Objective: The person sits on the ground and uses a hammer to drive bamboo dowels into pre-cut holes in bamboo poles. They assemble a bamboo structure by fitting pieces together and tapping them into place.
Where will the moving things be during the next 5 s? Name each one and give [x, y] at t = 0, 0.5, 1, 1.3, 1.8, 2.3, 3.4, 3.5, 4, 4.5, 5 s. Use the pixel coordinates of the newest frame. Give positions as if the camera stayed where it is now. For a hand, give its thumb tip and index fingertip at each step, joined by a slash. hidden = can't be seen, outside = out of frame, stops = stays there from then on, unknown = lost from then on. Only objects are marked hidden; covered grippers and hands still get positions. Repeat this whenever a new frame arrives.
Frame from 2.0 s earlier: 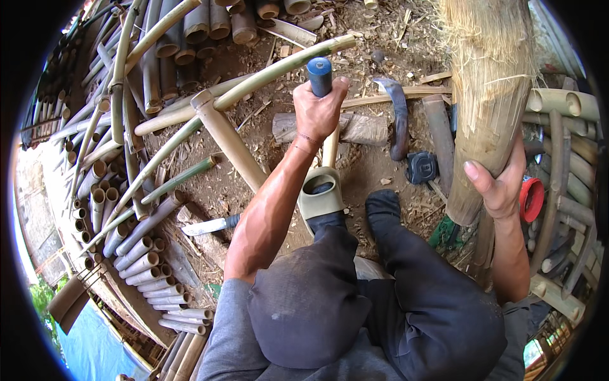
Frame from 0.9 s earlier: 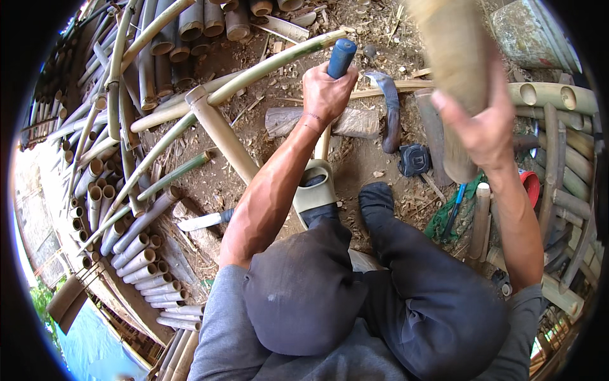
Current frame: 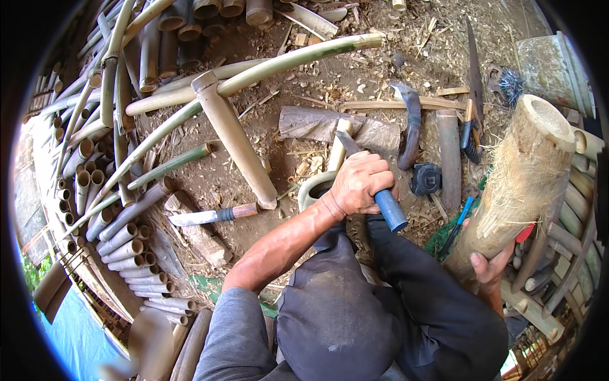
blue-handled chisel: [374, 183] [375, 181] [377, 178] [377, 176] [378, 175] [386, 148] [337, 78] [337, 78] [369, 85] [305, 97] [319, 127]
frayed wooden log mallet: [514, 190] [517, 183] [517, 180] [518, 177] [518, 176] [486, 202] [505, 170] [507, 166] [472, 85] [526, 141] [500, 161]
left hand: [393, 196]/[382, 188] [393, 193]/[386, 185] [393, 187]/[386, 181] [397, 177]/[383, 177] [398, 179]/[386, 175] [399, 157]/[395, 138] [364, 78]/[355, 96] [366, 78]/[355, 94] [388, 93]/[378, 104] [334, 76]/[326, 97] [348, 118]/[329, 135]
right hand: [477, 254]/[501, 204] [479, 254]/[499, 201] [480, 253]/[501, 203] [480, 254]/[503, 204] [481, 254]/[504, 203] [446, 249]/[469, 188] [487, 224]/[495, 179] [488, 224]/[497, 178] [486, 152]/[519, 81] [514, 185]/[543, 125] [481, 230]/[513, 179]

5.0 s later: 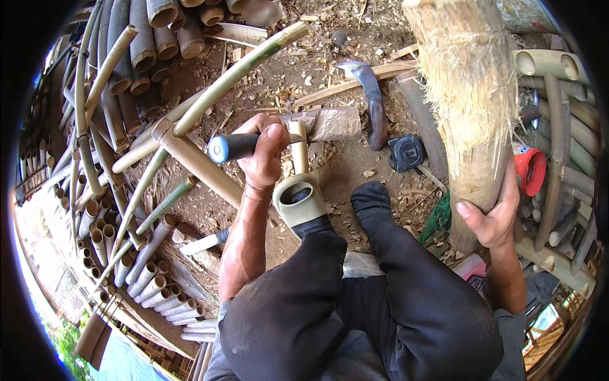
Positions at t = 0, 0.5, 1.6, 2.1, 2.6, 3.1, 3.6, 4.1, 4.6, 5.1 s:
blue-handled chisel: [251, 145] [259, 144] [263, 129] [273, 115] [261, 113] [287, 139] [211, 197] [181, 255] [195, 254] [192, 170]
frayed wooden log mallet: [474, 114] hidden [465, 110] [450, 89] [357, 66] [434, 157] [408, 211] [408, 211] [408, 211] [405, 197]
left hand: [274, 126]/[266, 147] [287, 129]/[272, 146] [293, 118]/[278, 134] [303, 110]/[291, 126] [288, 106]/[280, 121] [311, 140]/[297, 119] [225, 189]/[214, 189] [190, 248]/[186, 249] [205, 247]/[202, 249] [206, 152]/[211, 162]

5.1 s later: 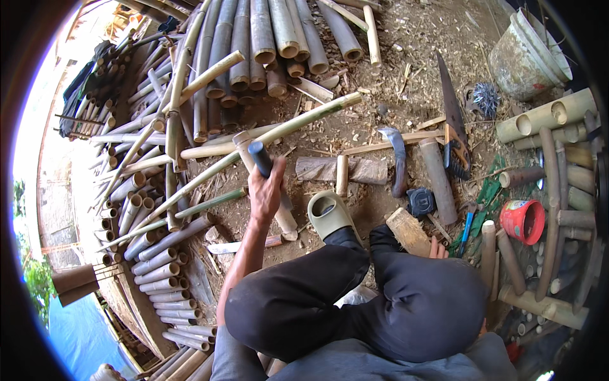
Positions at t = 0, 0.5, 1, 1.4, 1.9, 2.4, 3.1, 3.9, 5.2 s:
blue-handled chisel: [265, 167] [314, 124] [312, 124] [312, 126] [310, 126] [313, 127] [291, 153] [299, 150] [299, 140]
frayed wooden log mallet: [413, 238] [443, 191] [437, 116] [413, 111] [393, 106] [331, 97] [375, 90] [351, 100] [333, 101]
left hand: [281, 157]/[280, 167] [327, 109]/[326, 123] [326, 112]/[324, 122] [324, 113]/[324, 124] [322, 112]/[324, 123] [326, 113]/[325, 125] [296, 136]/[298, 150] [303, 134]/[306, 150] [311, 126]/[310, 137]
right hand: [418, 258]/[435, 236] [452, 250]/[461, 206] [462, 176]/[465, 133] [439, 170]/[451, 109] [423, 161]/[437, 96] [382, 120]/[359, 61] [357, 82]/[391, 25] [375, 135]/[375, 54] [354, 137]/[343, 43]

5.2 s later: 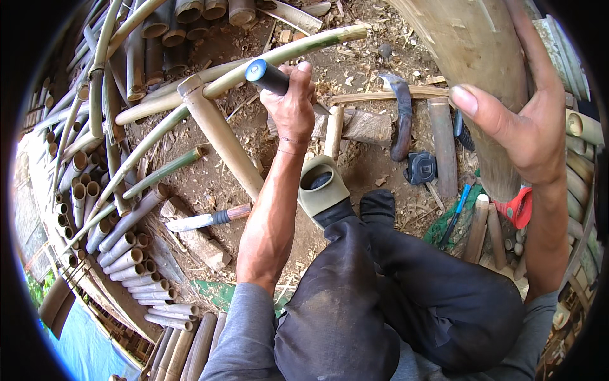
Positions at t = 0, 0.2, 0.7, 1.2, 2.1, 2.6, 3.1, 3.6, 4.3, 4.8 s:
blue-handled chisel: [284, 85] [286, 83] [306, 63] [281, 100] [284, 98] [283, 100] [295, 113] [303, 122] [304, 96] [337, 58]
frayed wooden log mallet: [476, 57] [483, 54] [437, 11] [483, 51] [475, 68] [473, 70] [268, 81] [496, 129] [481, 169] [517, 151]
left hand: [304, 64]/[301, 81] [309, 64]/[305, 82] [330, 51]/[326, 63] [303, 78]/[292, 97] [307, 78]/[296, 98] [304, 79]/[294, 99] [307, 93]/[304, 97] [338, 121]/[315, 115] [323, 101]/[306, 99] [363, 53]/[354, 66]

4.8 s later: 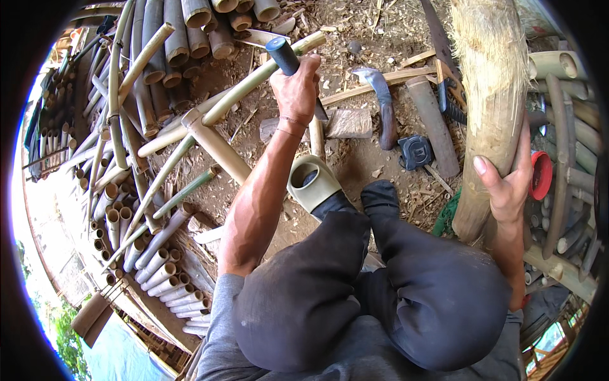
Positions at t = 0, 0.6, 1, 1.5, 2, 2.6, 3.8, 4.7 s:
blue-handled chisel: [293, 70] [295, 74] [292, 77] [303, 77] [312, 72] [309, 75] [359, 133] [407, 188]
frayed wooden log mallet: [493, 105] [480, 99] [341, 25] [449, 75] [460, 73] [379, 66] [478, 184] [478, 184]
short thin bamboo piece: [317, 139] [317, 139] [317, 139] [317, 139] [317, 139] [317, 139] [317, 139] [322, 165]
left hand: [315, 57]/[311, 71] [317, 62]/[315, 77] [315, 67]/[308, 83] [327, 73]/[318, 88] [333, 71]/[326, 87] [333, 80]/[326, 94] [375, 164]/[368, 145] [250, 195]/[214, 182]
right hand: [480, 157]/[512, 99] [469, 136]/[500, 63] [401, 68]/outside [467, 97]/[477, 14] [492, 71]/[508, 40] [415, 116]/[395, 34] [388, 169]/[375, 142] [329, 140]/[318, 137]

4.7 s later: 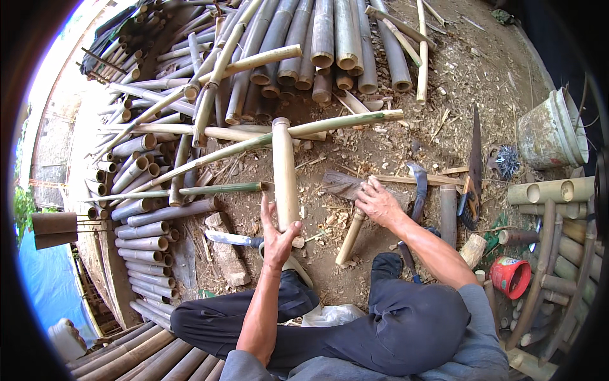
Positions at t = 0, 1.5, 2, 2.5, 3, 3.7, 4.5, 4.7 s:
frayed wooden log mallet: [471, 253] [471, 253] [471, 253] [471, 253] [471, 253] [471, 253] [449, 277] [451, 279]
short thin bamboo piece: [356, 224] [364, 229] [368, 220] stops
left hand: [300, 220]/[271, 196] [357, 223]/[346, 219] [334, 231]/[326, 229] [348, 243]/[344, 238] [359, 244]/[356, 241] [371, 233]/[371, 233] [272, 221]/[269, 216] [272, 223]/[272, 219]
right hand: [366, 207]/[359, 202] [458, 304]/[464, 301] [498, 190]/[500, 190] [515, 167]/[513, 168] [530, 161]/[530, 160] [407, 265]/[415, 255] [463, 240]/[471, 236] [484, 250]/[493, 249]

